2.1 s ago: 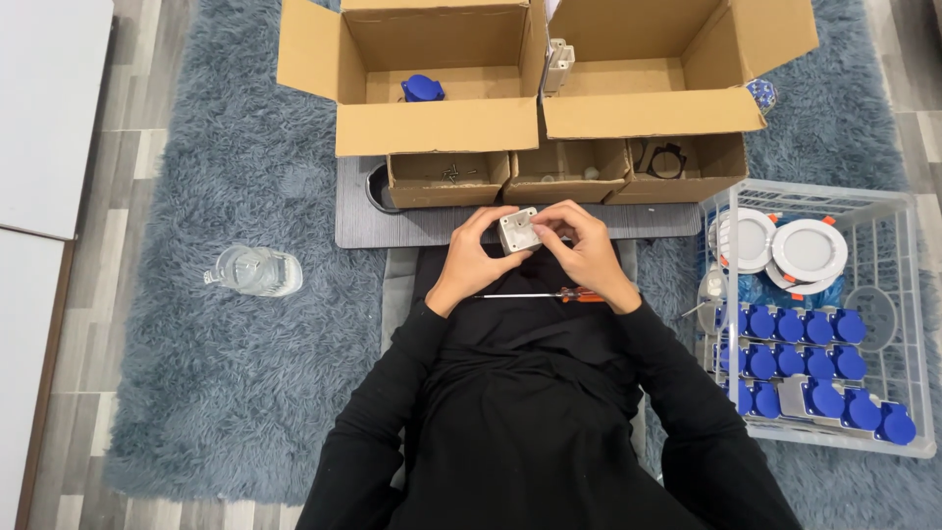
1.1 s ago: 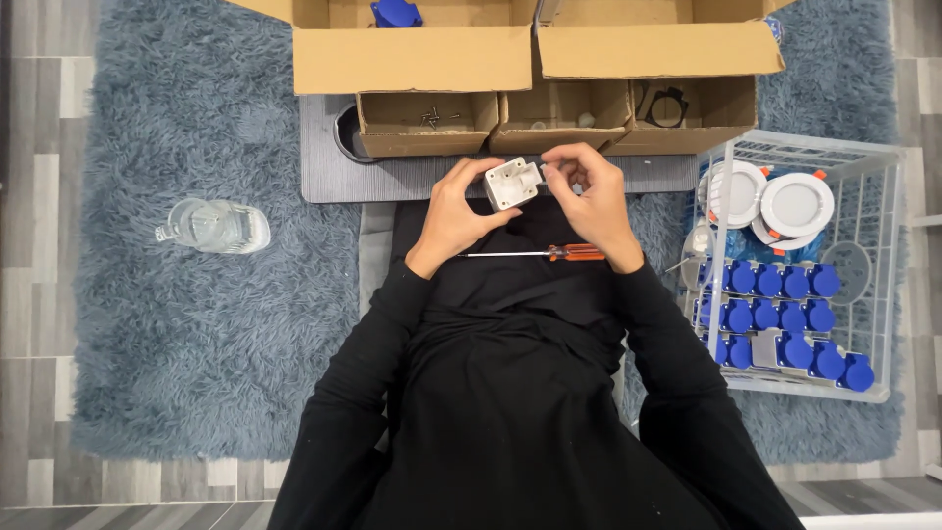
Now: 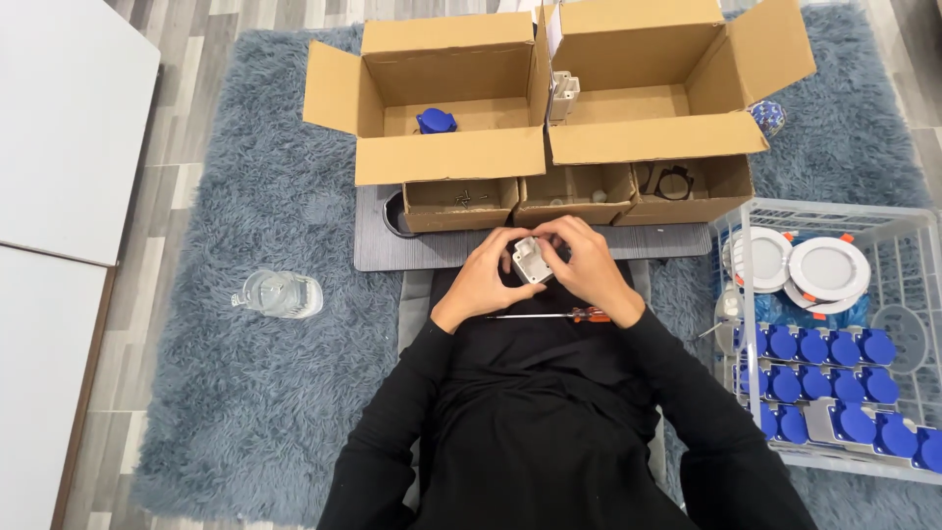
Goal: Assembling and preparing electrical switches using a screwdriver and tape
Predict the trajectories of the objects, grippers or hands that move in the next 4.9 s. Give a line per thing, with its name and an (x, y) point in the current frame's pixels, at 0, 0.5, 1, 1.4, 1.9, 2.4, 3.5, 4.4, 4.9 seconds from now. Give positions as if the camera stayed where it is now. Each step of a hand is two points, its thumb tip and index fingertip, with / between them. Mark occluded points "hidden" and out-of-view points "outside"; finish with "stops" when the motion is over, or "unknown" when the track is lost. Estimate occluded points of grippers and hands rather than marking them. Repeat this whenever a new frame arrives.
left hand: (539, 289)/(531, 230) (550, 276)/(535, 236) (551, 273)/(533, 239) (551, 271)/(534, 238) (550, 270)/(533, 238) (550, 270)/(533, 237) (554, 279)/(534, 243) (548, 273)/(529, 243) (549, 271)/(529, 242)

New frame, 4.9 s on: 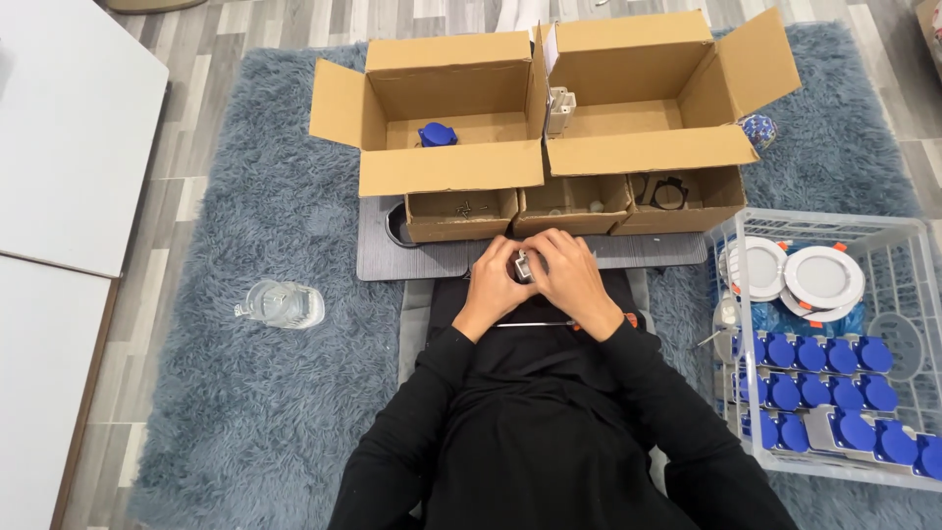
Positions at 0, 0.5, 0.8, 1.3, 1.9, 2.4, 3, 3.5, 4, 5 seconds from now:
white plastic socket housing: (524, 266) (524, 267) (524, 266) (525, 264) (524, 265) (523, 264) (532, 264) (532, 268) (546, 276) (537, 280)
left hand: (548, 279)/(528, 250) (550, 279)/(527, 251) (549, 279)/(527, 251) (548, 277)/(528, 250) (547, 277)/(527, 249) (547, 276)/(526, 251) (545, 284)/(525, 248) (537, 299)/(526, 249) (518, 301)/(539, 272) (536, 313)/(535, 253)
right hand: (530, 252)/(524, 250) (530, 252)/(524, 250) (530, 252)/(524, 250) (530, 252)/(525, 250) (531, 251)/(525, 249) (531, 252)/(526, 252) (572, 245)/(560, 235) (559, 253)/(554, 246) (556, 284)/(551, 250) (551, 284)/(549, 243)

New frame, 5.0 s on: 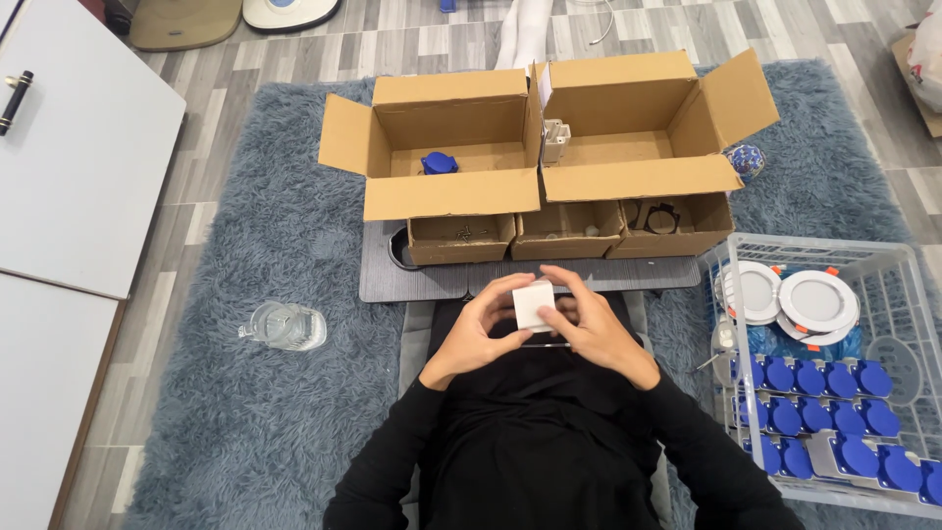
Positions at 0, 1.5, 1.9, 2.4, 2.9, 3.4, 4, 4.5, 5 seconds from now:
white plastic socket housing: (534, 305) (528, 296) (524, 292) (523, 289) (528, 294) (521, 295) (586, 139) (552, 154) (552, 162)
left hand: (534, 337)/(532, 278) (524, 318)/(520, 271) (519, 308)/(516, 262) (521, 309)/(514, 261) (534, 324)/(524, 274) (525, 314)/(515, 267) (520, 307)/(515, 284) stops
right hand: (548, 308)/(545, 269) (545, 311)/(538, 277) (536, 328)/(532, 278) (541, 314)/(535, 268) (543, 307)/(541, 260) (536, 314)/(532, 268) (583, 145)/(600, 123) (535, 160)/(571, 138) (661, 232)/(677, 191)

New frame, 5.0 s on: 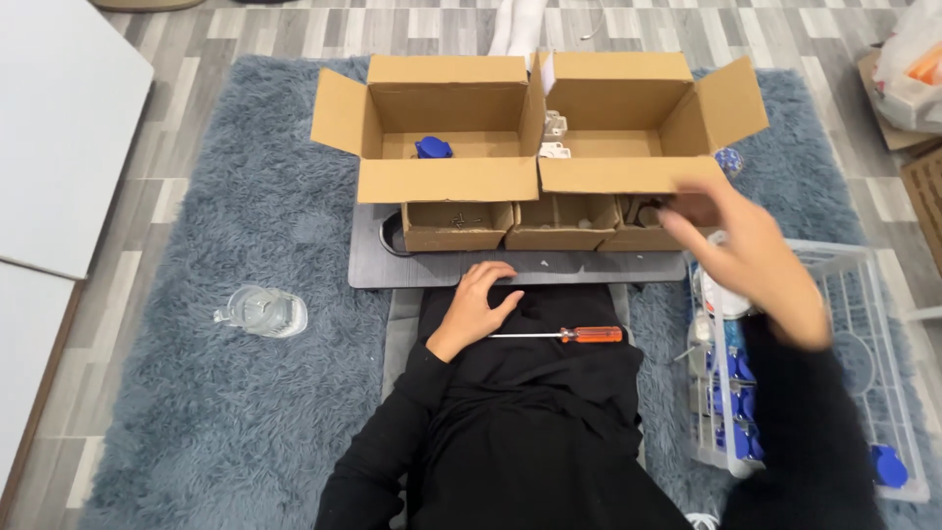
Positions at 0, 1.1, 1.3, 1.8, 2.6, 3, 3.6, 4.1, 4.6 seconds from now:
white socket with blue cap: hidden (805, 443) (804, 391) (577, 304) (511, 272) (511, 268) (512, 275) stops
left hand: (516, 297)/(513, 278) (519, 299)/(516, 281) (520, 299)/(517, 281) (549, 324)/(544, 274) (511, 295)/(501, 262) (497, 278)/(505, 253) (506, 273)/(502, 263) (502, 275)/(511, 261) (513, 276)/(498, 263)
right hand: (668, 227)/(683, 188) (788, 434)/(795, 422) (776, 401)/(799, 371) (565, 327)/(569, 288) (548, 299)/(553, 268) (562, 290)/(569, 263) (530, 297)/(537, 261) (508, 295)/(518, 255) (506, 294)/(517, 254)

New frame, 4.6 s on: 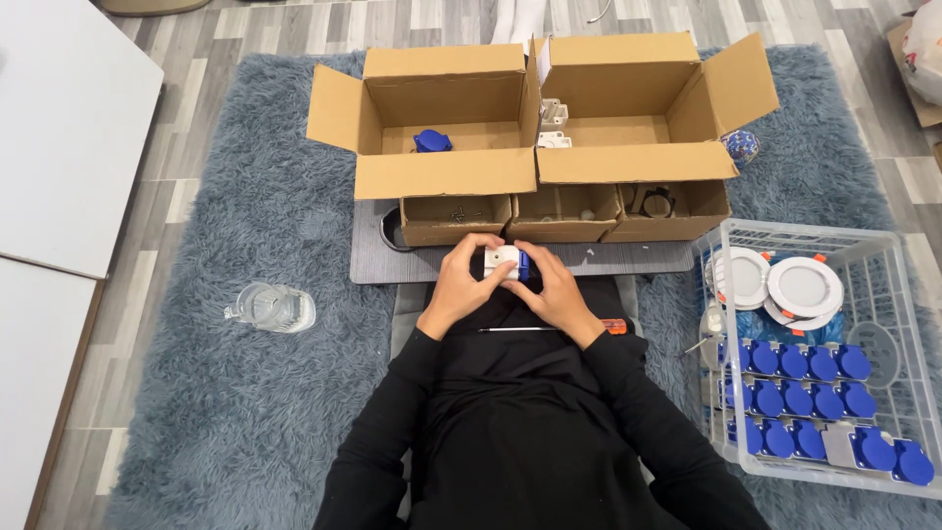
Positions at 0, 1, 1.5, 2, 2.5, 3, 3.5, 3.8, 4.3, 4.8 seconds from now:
white socket with blue cap: (506, 264) (507, 265) (506, 265) (507, 265) (506, 266) (507, 265) (523, 274) (527, 265) (507, 266) (508, 265)
left hand: (510, 264)/(495, 252) (507, 269)/(506, 245) (499, 264)/(500, 248) (497, 265)/(505, 250) (503, 265)/(500, 248) (500, 263)/(502, 249) (553, 233)/(550, 224) (563, 247)/(557, 244) (526, 526)/outside (487, 498)/(515, 507)

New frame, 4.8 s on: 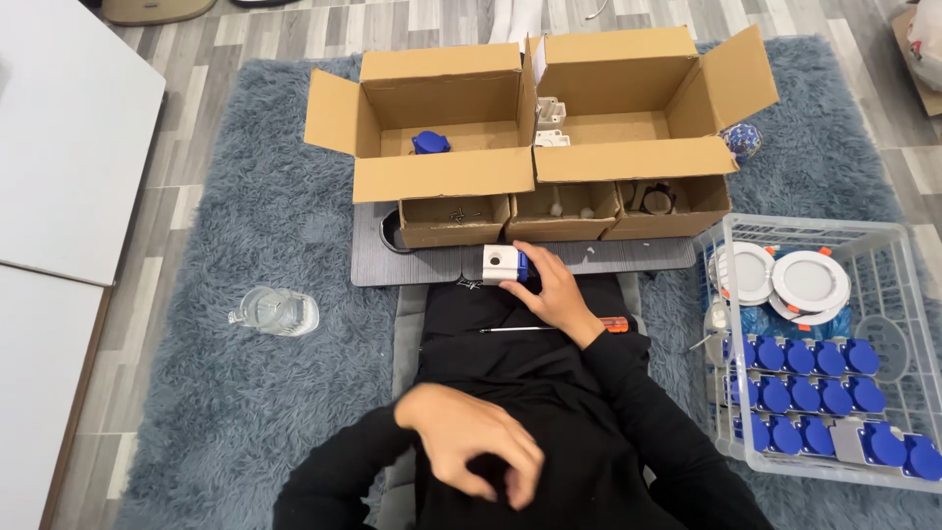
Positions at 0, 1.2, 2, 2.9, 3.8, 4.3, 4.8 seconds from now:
orange-handled screwdriver: (556, 327) (563, 326) (611, 292) stops
left hand: (483, 496)/(511, 504) (523, 280)/(516, 249) (520, 275)/(521, 245) (521, 277)/(521, 247) (516, 279)/(519, 250) stops
right hand: (503, 285)/(516, 244) (587, 338)/(587, 319) (649, 298)/(643, 286) (645, 288)/(632, 286) (641, 287)/(633, 278) (643, 280)/(629, 276) (645, 276)/(628, 278)

